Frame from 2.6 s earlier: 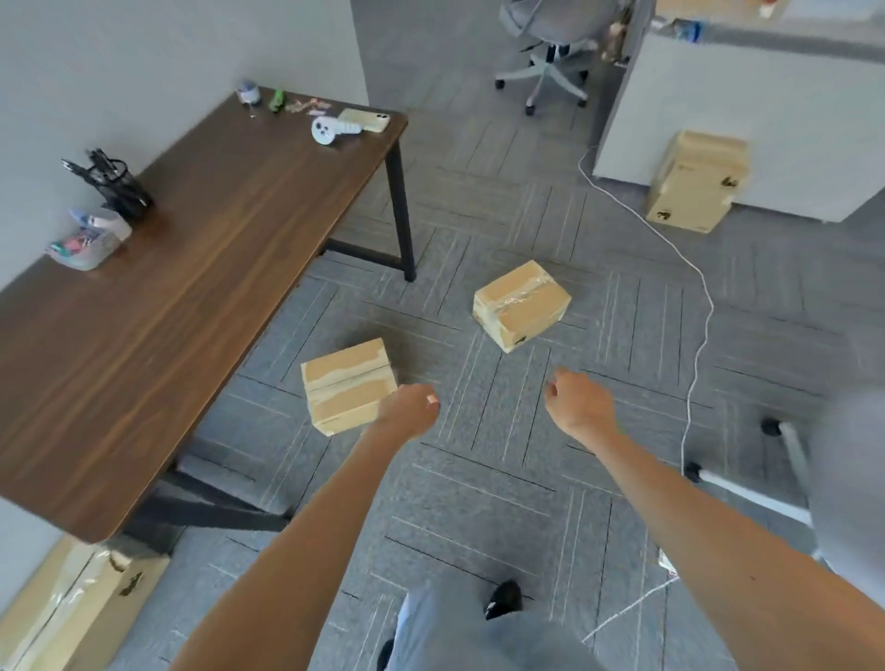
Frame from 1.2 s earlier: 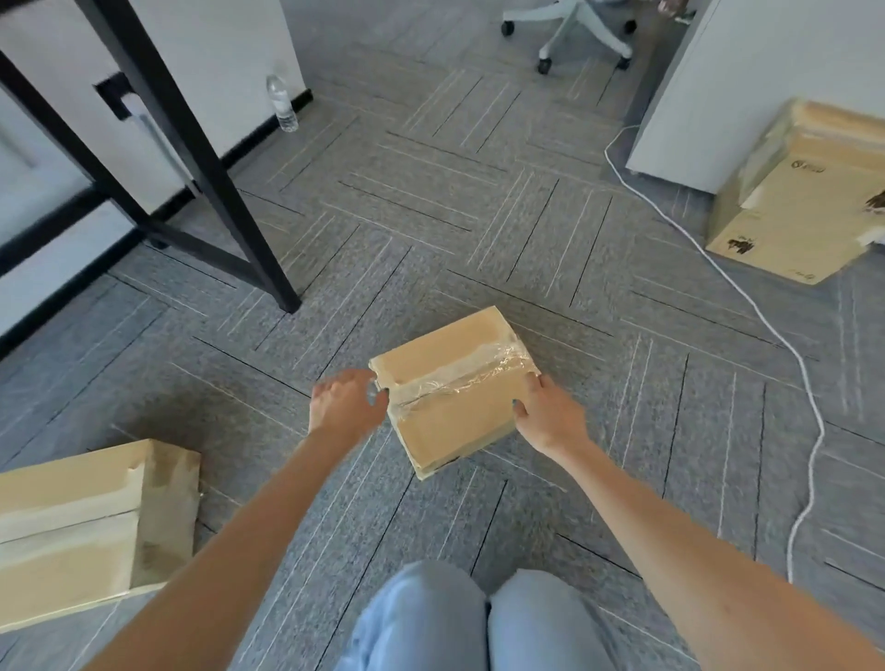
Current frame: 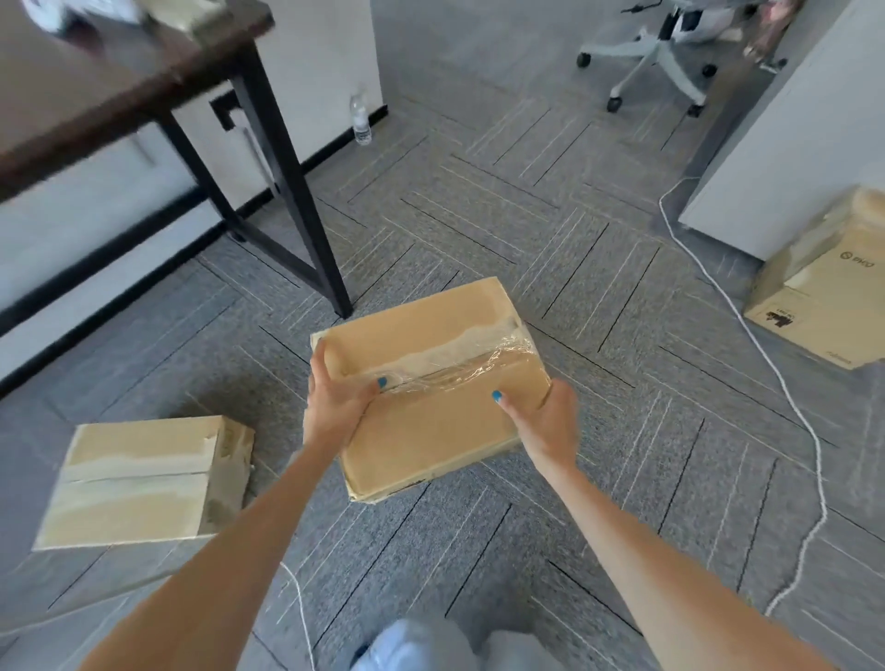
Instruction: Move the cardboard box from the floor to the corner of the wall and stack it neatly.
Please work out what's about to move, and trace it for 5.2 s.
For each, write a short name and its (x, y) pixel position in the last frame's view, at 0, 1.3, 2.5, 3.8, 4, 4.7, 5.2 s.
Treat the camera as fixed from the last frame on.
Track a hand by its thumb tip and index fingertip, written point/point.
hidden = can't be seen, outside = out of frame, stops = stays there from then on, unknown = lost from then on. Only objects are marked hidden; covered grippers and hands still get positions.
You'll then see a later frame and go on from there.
cardboard box with clear tape: (431, 387) hidden hidden outside outside outside outside

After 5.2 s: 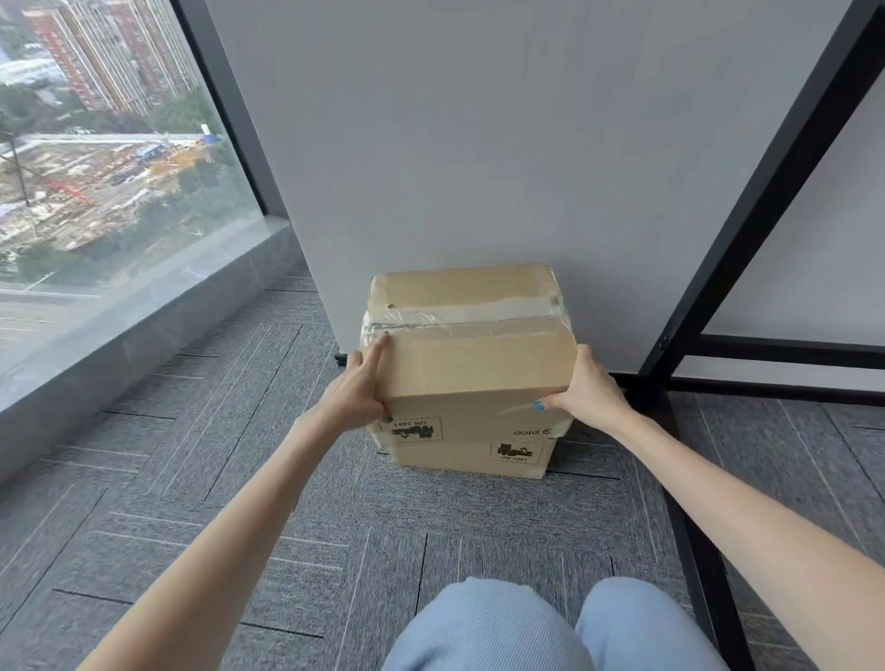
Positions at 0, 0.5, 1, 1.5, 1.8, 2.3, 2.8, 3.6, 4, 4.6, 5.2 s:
left hand: (382, 419)/(386, 333) (382, 392)/(396, 314) (383, 387)/(401, 313) (405, 346)/(407, 311) (421, 262)/(427, 246) unknown
right hand: (536, 404)/(567, 363) (524, 391)/(567, 359) (526, 390)/(568, 361) (530, 335)/(544, 296) (646, 213)/(614, 210) unknown

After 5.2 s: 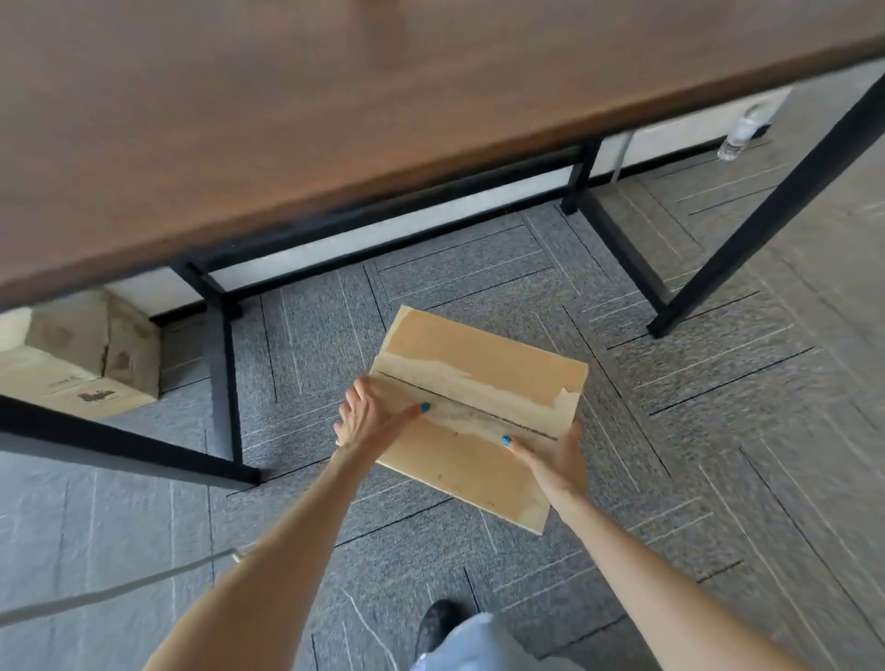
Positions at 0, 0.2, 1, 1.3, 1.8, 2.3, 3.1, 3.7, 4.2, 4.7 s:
cardboard box with wide pale tape: (473, 416) (474, 434) (29, 576) outside hidden outside outside outside outside outside
left hand: (429, 407)/(366, 382) (412, 421)/(326, 400) unknown
right hand: (504, 443)/(547, 425) (524, 474)/(583, 426) unknown

